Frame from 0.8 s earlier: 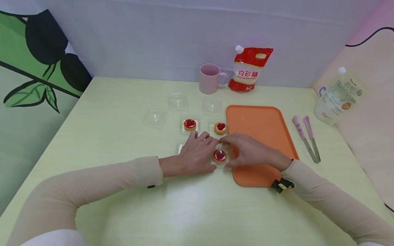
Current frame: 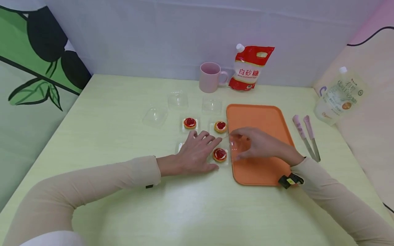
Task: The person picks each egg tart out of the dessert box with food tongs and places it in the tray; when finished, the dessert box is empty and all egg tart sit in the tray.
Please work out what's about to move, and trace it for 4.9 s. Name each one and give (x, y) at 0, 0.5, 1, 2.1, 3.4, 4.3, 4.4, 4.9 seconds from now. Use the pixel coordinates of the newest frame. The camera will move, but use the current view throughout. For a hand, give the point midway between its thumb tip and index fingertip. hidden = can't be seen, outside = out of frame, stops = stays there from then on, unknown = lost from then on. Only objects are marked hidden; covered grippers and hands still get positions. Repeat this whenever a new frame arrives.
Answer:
clear plastic dessert box lid: (239, 143) (238, 137) (212, 120) (160, 130) (153, 139) stops
left hand: (214, 152) (213, 133) (201, 111) (152, 124) (136, 130) (178, 120) (181, 121) (182, 122)
right hand: (227, 147) (224, 137) (210, 119) (167, 116) (164, 122) (269, 103) (278, 106) (299, 125)

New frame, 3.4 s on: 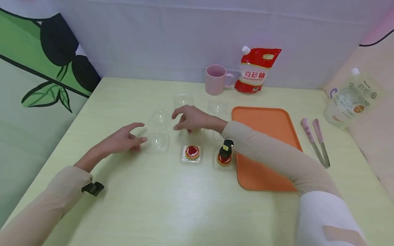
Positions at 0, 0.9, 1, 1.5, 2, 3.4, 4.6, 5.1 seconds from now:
pink-tipped metal food tongs: (316, 142) (316, 142) (316, 142) (319, 141) (319, 139) (263, 101) (213, 119) (208, 120)
left hand: (141, 132) (182, 122) (186, 123) stops
right hand: (169, 124) (276, 106) (285, 109) (307, 129) (308, 129) (255, 105) (205, 122) (201, 122)

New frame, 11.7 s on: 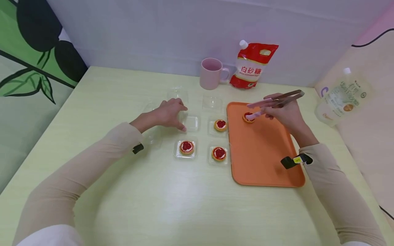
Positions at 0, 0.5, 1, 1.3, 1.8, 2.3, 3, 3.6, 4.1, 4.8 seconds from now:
pink-tipped metal food tongs: (273, 103) (256, 105) (225, 118) (210, 125) (202, 130) (200, 131) (205, 128) (260, 108) (288, 106) (285, 107)
egg tart with red topping: (187, 147) (187, 147) (187, 147) (187, 147) (187, 147) (187, 148) (190, 144) (235, 116) (264, 113) (263, 117)
left hand: (182, 120) (182, 117) (179, 138) (177, 145) stops
right hand: (256, 103) (238, 106) (209, 121) (196, 130) (189, 136) (188, 138) (192, 135) (242, 109) (270, 107) (270, 107)

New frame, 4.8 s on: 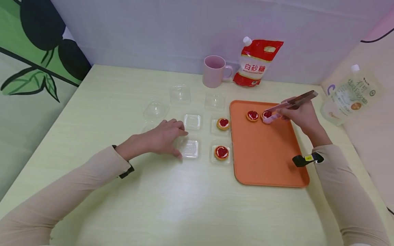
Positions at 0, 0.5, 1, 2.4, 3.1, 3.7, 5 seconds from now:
pink-tipped metal food tongs: (290, 106) (293, 104) (279, 99) (239, 109) (238, 111) (241, 110) (276, 118)
egg tart with red heart topping: (223, 124) (223, 124) (223, 124) (223, 124) (223, 125) (222, 124) (254, 129)
left hand: (179, 146) (179, 146) (184, 137) (212, 124) stops
right hand: (274, 106) (276, 104) (260, 100) (225, 113) (224, 115) (225, 113) (260, 119)

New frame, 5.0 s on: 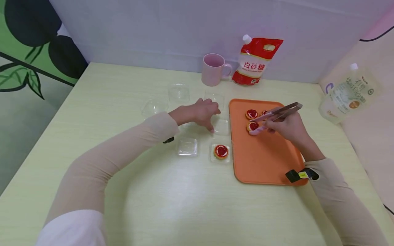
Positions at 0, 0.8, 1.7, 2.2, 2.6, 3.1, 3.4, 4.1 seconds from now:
pink-tipped metal food tongs: (275, 117) (279, 114) (273, 116) (254, 131) (245, 135) (241, 137) stops
left hand: (211, 123) (211, 123) (211, 125) (211, 146) (211, 152) stops
right hand: (259, 117) (262, 114) (253, 117) (237, 134) (231, 139) (227, 142) stops

